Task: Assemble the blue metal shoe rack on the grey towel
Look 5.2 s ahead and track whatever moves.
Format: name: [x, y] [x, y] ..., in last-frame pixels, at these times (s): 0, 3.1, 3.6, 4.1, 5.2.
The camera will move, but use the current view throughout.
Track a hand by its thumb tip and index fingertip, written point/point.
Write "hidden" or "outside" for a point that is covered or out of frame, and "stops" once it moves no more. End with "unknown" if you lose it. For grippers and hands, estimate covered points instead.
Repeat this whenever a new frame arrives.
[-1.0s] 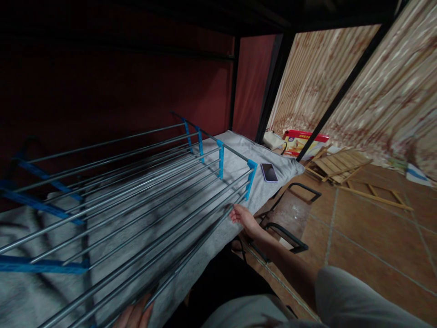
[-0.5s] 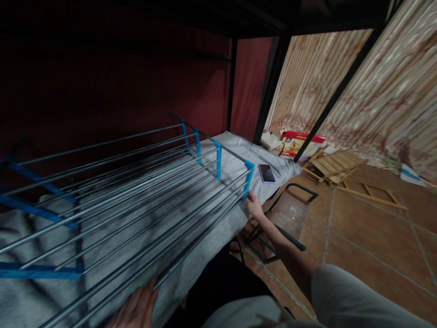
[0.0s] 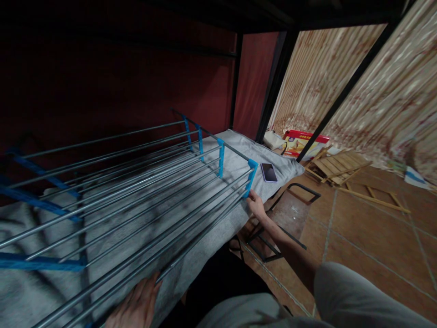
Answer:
metal shoe rack with blue brackets: [147, 194] [174, 193] [173, 193] [173, 195] [171, 196]
silver metal rod: [179, 258] [183, 264] [185, 260] [183, 262] [196, 246]
left hand: [151, 295]/[158, 278] outside/[84, 318] outside/[75, 325] outside/[77, 322] outside
right hand: [248, 199]/[243, 193] outside outside outside [207, 250]/[195, 246]

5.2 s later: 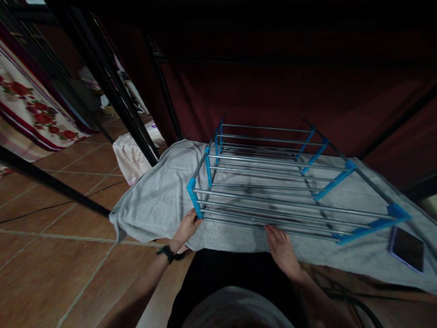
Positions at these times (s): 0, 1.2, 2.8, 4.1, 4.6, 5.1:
metal shoe rack with blue brackets: [264, 180] [266, 180] [255, 169] stops
silver metal rod: [266, 228] [269, 227] [249, 220] hidden [246, 222] hidden
left hand: [203, 220]/[204, 218] [204, 220]/[202, 221] [222, 223]/[223, 219] unknown
right hand: [271, 239]/[264, 228] [261, 231]/[255, 225] [341, 251]/[344, 242] [339, 242]/[339, 240] stops

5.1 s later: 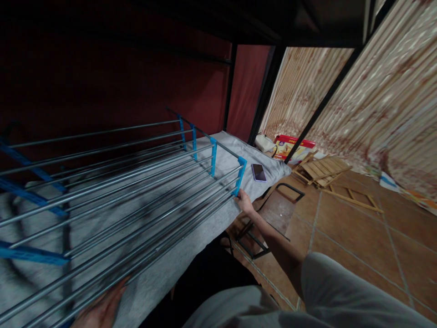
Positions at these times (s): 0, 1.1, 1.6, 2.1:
metal shoe rack with blue brackets: [137, 190] hidden [164, 187] [157, 190]

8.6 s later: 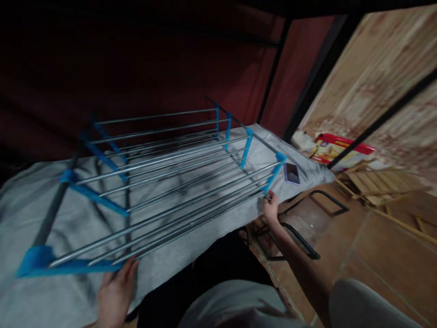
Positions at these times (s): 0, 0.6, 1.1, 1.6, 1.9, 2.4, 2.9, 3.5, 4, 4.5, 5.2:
silver metal rod: [203, 225] [209, 222] [211, 221] [211, 221] [210, 221] [211, 221] [211, 221] [203, 225] [196, 227] [190, 229] [190, 228]
left hand: [136, 266]/[138, 257] [133, 272]/[137, 263] [126, 273]/[126, 262] [127, 271]/[129, 266] [127, 271]/[128, 268] [128, 271]/[129, 267] [129, 270]/[129, 267] [128, 272]/[124, 270] [167, 255]/[167, 241] [165, 251]/[167, 241] [165, 251]/[167, 240]
right hand: [265, 201]/[266, 192] [191, 239]/[176, 236] [192, 239]/[177, 238] [193, 238]/[176, 237] [193, 238]/[175, 237] [193, 238]/[175, 238] [191, 239]/[177, 238] [186, 240]/[175, 238] [185, 235]/[178, 236] [185, 236]/[179, 237] [201, 231]/[193, 227]

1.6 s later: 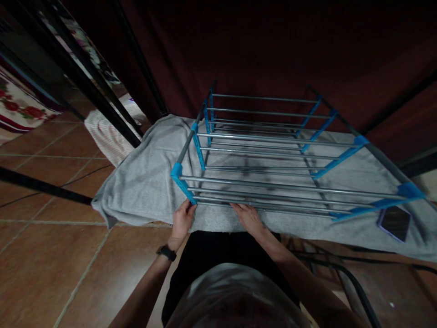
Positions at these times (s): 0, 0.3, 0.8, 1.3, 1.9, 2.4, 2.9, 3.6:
silver metal rod: [262, 209] [261, 209] [262, 209] [261, 209] [252, 208] [246, 205] [240, 204] [241, 204]
left hand: [195, 205]/[196, 203] [195, 205]/[195, 203] [195, 205]/[196, 204] [196, 205]/[195, 203] [196, 206]/[192, 203] [220, 212]/[222, 202] [218, 209]/[220, 202] [219, 208]/[221, 202]
right hand: [241, 213]/[228, 203] [241, 212]/[228, 203] [241, 213]/[227, 204] [239, 213]/[229, 205] [236, 211]/[228, 204] [236, 206]/[231, 204] [236, 207]/[231, 205] [250, 212]/[245, 204]

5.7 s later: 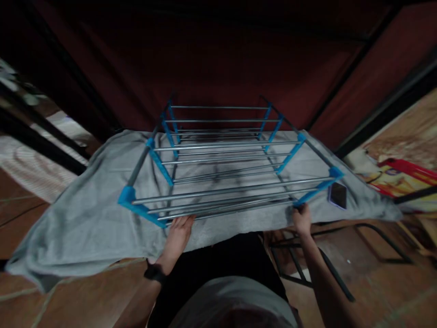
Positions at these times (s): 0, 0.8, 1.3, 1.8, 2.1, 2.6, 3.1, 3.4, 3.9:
silver metal rod: [232, 212] [221, 213] stops

